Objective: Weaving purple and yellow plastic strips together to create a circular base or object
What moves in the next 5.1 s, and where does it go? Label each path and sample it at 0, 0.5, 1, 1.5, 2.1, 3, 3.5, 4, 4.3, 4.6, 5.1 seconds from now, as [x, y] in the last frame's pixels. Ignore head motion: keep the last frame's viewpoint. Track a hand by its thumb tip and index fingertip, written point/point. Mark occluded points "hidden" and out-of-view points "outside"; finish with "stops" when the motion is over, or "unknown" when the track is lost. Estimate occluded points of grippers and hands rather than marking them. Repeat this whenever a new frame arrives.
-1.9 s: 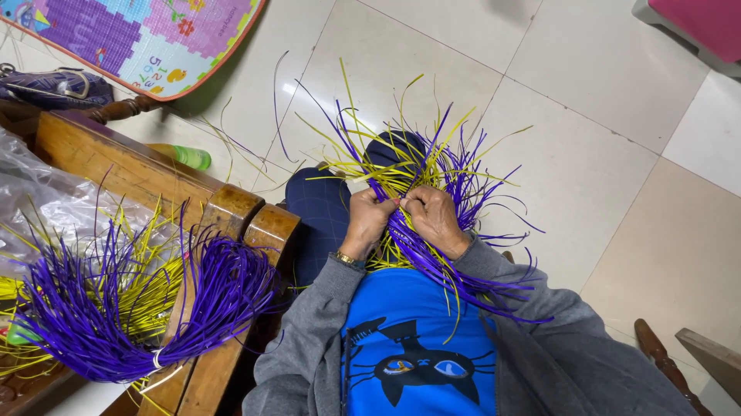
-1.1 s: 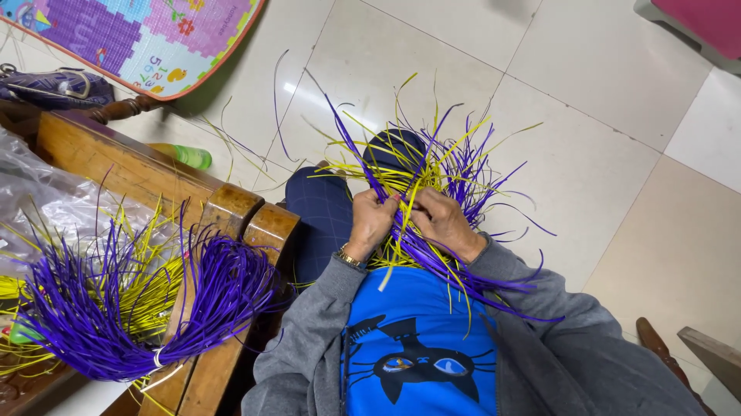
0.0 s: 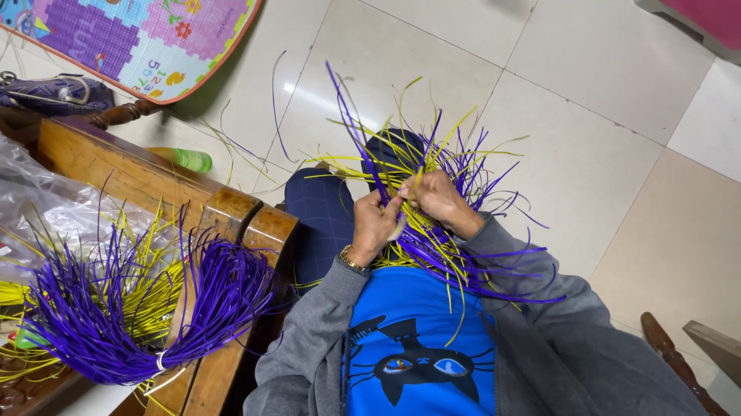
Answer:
left hand: [398, 201]/[401, 206] [397, 200]/[399, 206] [395, 200]/[398, 207] [398, 200]/[400, 205] [397, 202]/[401, 209] [400, 198]/[403, 193] [401, 198]/[399, 192] [399, 196]/[391, 192] [398, 196]/[389, 188] [399, 192]/[387, 186] [377, 184]/[372, 183]
right hand: [408, 191]/[401, 196] [407, 207]/[409, 195] [414, 223]/[410, 220] [411, 222]/[408, 220] [415, 200]/[407, 191] [408, 194]/[400, 185] [405, 197]/[401, 196] [405, 197]/[393, 187] [403, 195]/[391, 185] [398, 194]/[388, 184] [397, 193]/[388, 190]

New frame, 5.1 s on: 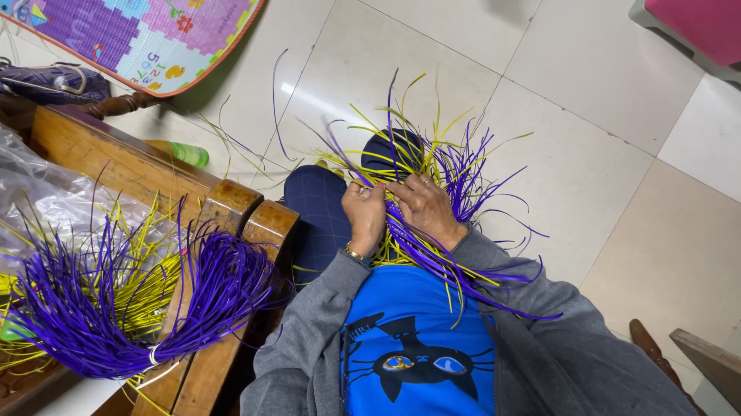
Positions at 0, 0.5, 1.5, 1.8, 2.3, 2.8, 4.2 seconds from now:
left hand: [379, 185]/[375, 183] [378, 187]/[379, 197] [378, 191]/[363, 179] [389, 199]/[394, 202] [386, 199]/[392, 202] [381, 208]/[390, 208] [395, 205]/[389, 213]
right hand: [399, 194]/[391, 190] [398, 191]/[389, 187] [400, 190]/[393, 186] [399, 209]/[393, 187] [415, 208]/[395, 185] [400, 205]/[390, 193] [396, 187]/[387, 186]

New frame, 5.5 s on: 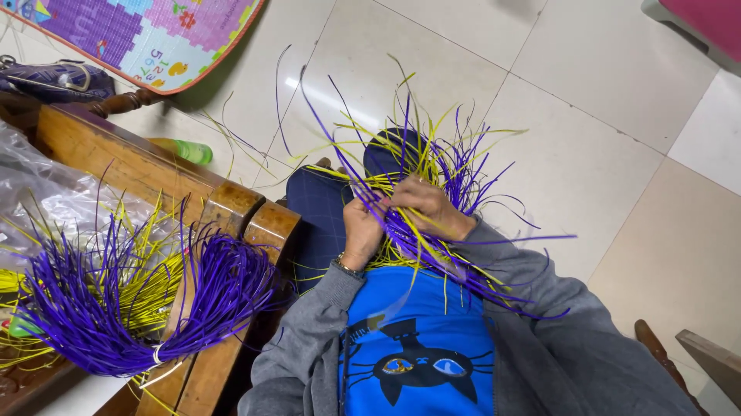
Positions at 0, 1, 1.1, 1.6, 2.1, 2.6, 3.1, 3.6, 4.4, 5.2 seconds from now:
purple and yellow woven piece: [417, 208] [419, 205] [417, 202] [424, 202] [420, 198] [418, 202] [416, 204] [411, 207] [365, 221] [352, 225]
left hand: [388, 201]/[386, 205] [388, 199]/[388, 199] [386, 196]/[390, 201] [387, 205]/[392, 204] [393, 199]/[391, 210] [373, 188]/[379, 192] [384, 186]/[387, 194] [399, 193]/[395, 197] [382, 196]/[386, 196] [377, 193]/[381, 194]
right hand: [394, 203]/[389, 204] [398, 195]/[387, 195] [400, 202]/[389, 204] [385, 204]/[378, 190] [404, 201]/[403, 207] [401, 245]/[397, 211] [405, 243]/[397, 205] [456, 245]/[444, 221] [373, 183]/[367, 175] [338, 187]/[342, 171]

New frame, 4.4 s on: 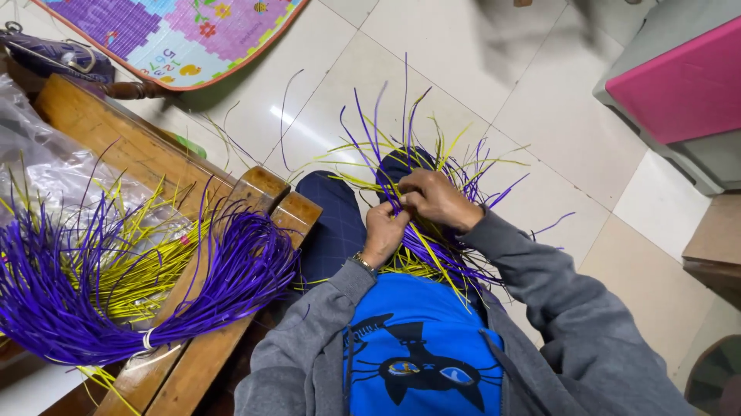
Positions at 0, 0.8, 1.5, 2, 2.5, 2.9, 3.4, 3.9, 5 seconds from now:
single purple plastic strip: hidden hidden hidden hidden [260, 242] [305, 263] [366, 237] [371, 273] [414, 255]
left hand: [407, 213]/[411, 213] [399, 212]/[403, 212] [371, 196]/[378, 207] [371, 199]/[380, 207] [370, 202]/[372, 208] [381, 205]/[383, 206] [390, 236]/[407, 243] [427, 285]/[438, 284] [410, 264]/[419, 266]
right hand: [404, 198]/[398, 190] [380, 194]/[383, 181] [397, 280]/[400, 240] [391, 279]/[379, 254] [284, 246]/[268, 246] [332, 258]/[331, 257] [407, 258]/[408, 258] [396, 283]/[397, 289] [423, 255]/[420, 253]

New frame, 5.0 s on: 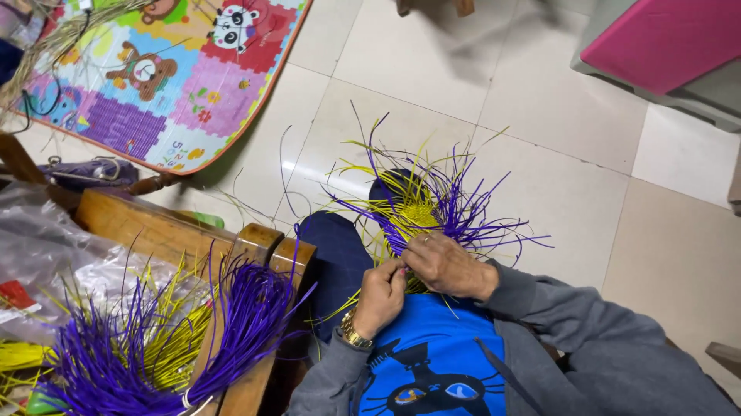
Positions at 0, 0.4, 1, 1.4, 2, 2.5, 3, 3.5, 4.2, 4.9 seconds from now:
single purple plastic strip: [401, 261] [469, 229] [387, 277] [395, 275] [422, 230] [359, 252] [390, 234] [357, 198] [437, 262] [469, 188]
left hand: [398, 271]/[408, 271] [388, 289]/[396, 293] [385, 281]/[389, 281] [389, 287]/[396, 284] [386, 295]/[392, 297] [355, 271]/[361, 269] [401, 236]/[402, 235] [335, 261]/[347, 273] [365, 229]/[369, 233] [382, 223]/[381, 224]
right hand: [409, 260]/[406, 258] [528, 157]/[531, 155] [399, 278]/[391, 270] [401, 269]/[395, 259] [476, 173]/[470, 175] [555, 145]/[549, 146] [411, 235]/[403, 241] [452, 217]/[440, 218] [496, 188]/[502, 167] [398, 237]/[393, 231]

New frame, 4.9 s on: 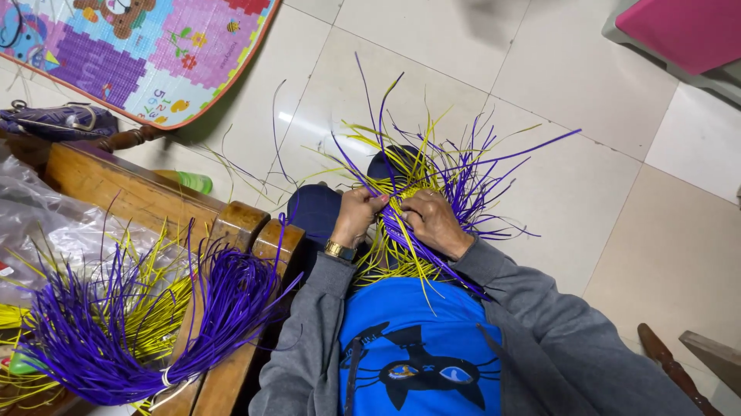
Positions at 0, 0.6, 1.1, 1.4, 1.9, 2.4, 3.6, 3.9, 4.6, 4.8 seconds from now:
purple and yellow woven piece: [419, 206] [418, 211] [421, 220] [424, 220] [421, 216] [421, 221] [421, 209] [424, 208] [422, 211] [424, 216]
single purple plastic strip: [486, 164] [490, 189] hidden hidden hidden hidden hidden hidden hidden hidden
left hand: [388, 197]/[386, 198] [388, 208]/[391, 215] [391, 216]/[395, 221] [390, 218]/[395, 218] [393, 215]/[398, 213] [392, 218]/[396, 220] [385, 210]/[387, 214] [386, 204]/[384, 213] [392, 207]/[393, 217] [392, 207]/[393, 217]
right hand: [405, 213]/[400, 207] [403, 208]/[403, 208] [440, 205]/[432, 211] [484, 226]/[481, 223] [409, 220]/[411, 222] [401, 204]/[396, 204] [392, 223]/[389, 222] [397, 224]/[375, 216] [408, 222]/[405, 224] [465, 186]/[462, 191]

